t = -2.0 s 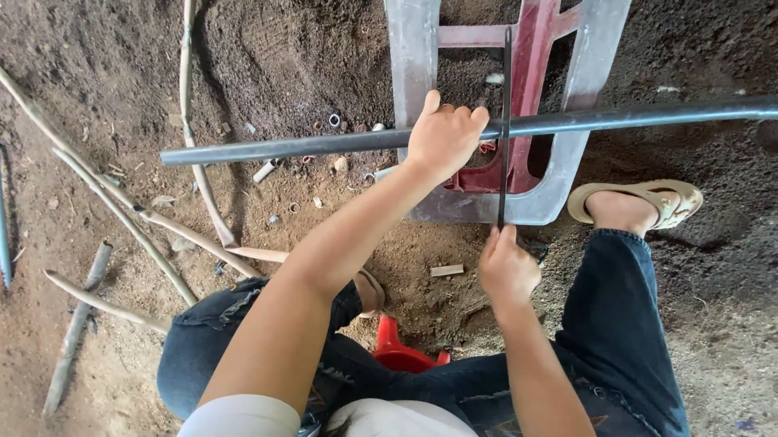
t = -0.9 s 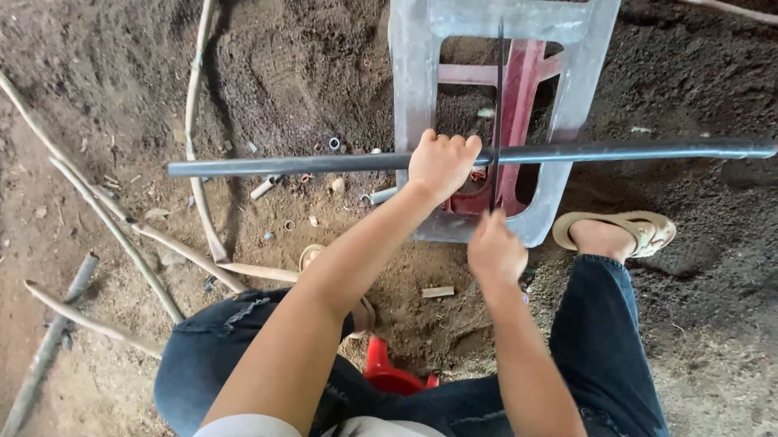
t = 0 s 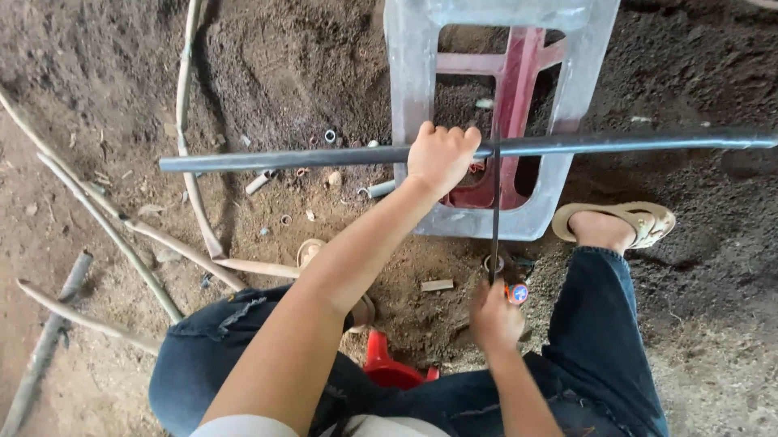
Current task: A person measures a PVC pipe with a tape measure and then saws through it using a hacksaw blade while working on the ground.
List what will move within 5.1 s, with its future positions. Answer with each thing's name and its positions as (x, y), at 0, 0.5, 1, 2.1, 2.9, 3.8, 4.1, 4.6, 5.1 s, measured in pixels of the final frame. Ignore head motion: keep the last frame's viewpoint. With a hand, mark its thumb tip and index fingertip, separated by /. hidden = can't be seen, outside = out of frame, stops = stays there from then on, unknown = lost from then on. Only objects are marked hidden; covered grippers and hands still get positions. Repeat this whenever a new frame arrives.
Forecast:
hacksaw blade: (496, 194) (495, 151) (501, 89) (494, 125) (494, 101) (560, 132) (519, 130) (497, 144) (501, 101)
right hand: (475, 279)/(487, 289) (473, 254)/(484, 262) (481, 197)/(487, 211) (476, 224)/(479, 242) (473, 207)/(480, 216) (498, 233)/(488, 227) (491, 230)/(491, 228) (482, 236)/(490, 241) (483, 197)/(489, 202)

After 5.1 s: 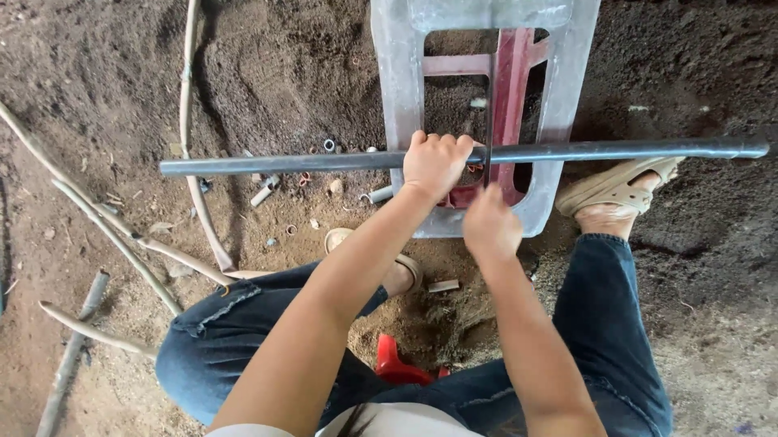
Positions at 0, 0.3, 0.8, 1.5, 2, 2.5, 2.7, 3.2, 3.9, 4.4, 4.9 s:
hacksaw blade: (490, 103) (490, 142) (487, 109) (485, 152) (488, 107) (496, 87) (490, 153) (487, 93) (492, 117) (489, 98) (489, 180)
right hand: (479, 198)/(485, 202) (477, 236)/(485, 241) (474, 205)/(481, 210) (472, 239)/(483, 243) (472, 207)/(480, 213) (473, 190)/(485, 192) (479, 256)/(486, 247) (474, 195)/(484, 198) (473, 219)/(481, 222) (476, 200)/(486, 203) (480, 270)/(483, 269)

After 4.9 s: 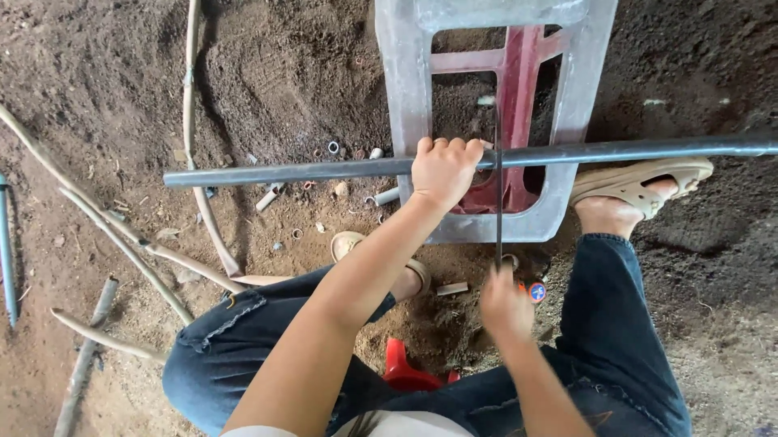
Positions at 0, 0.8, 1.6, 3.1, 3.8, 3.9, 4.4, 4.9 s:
hacksaw blade: (498, 182) (496, 128) (502, 100) (497, 173) (494, 180) (494, 209) (495, 153) (493, 102)
right hand: (490, 276)/(493, 274) (485, 232)/(494, 231) (486, 205)/(495, 208) (484, 272)/(490, 266) (485, 271)/(492, 276) (490, 289)/(493, 296) (483, 250)/(489, 247) (478, 209)/(487, 210)

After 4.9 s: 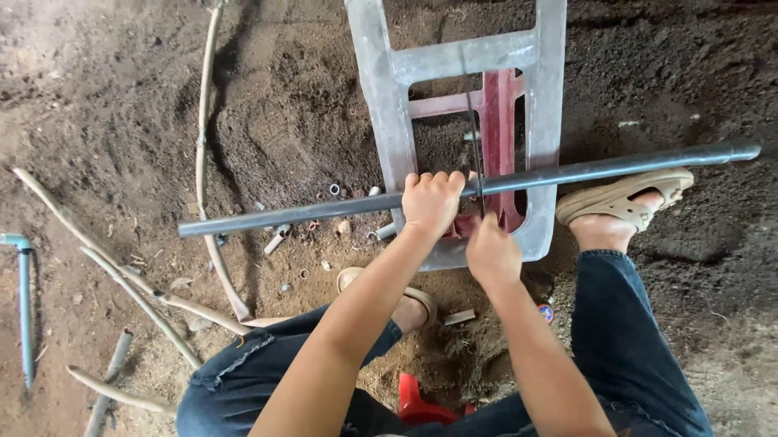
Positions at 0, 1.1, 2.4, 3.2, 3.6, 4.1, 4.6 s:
hacksaw blade: (474, 131) (490, 217) (490, 226) (534, 166) (533, 180) (516, 176) (483, 181)
left hand: (451, 186)/(453, 189) (451, 189)/(455, 191) (451, 186)/(455, 189) (489, 202)/(457, 187) (481, 186)/(455, 189) (468, 174)/(455, 187) (466, 171)/(454, 187)
right hand: (473, 230)/(482, 230) (487, 297)/(497, 305) (486, 308)/(496, 313) (535, 249)/(510, 246) (535, 252)/(503, 251) (514, 266)/(499, 270) (489, 266)/(496, 274)

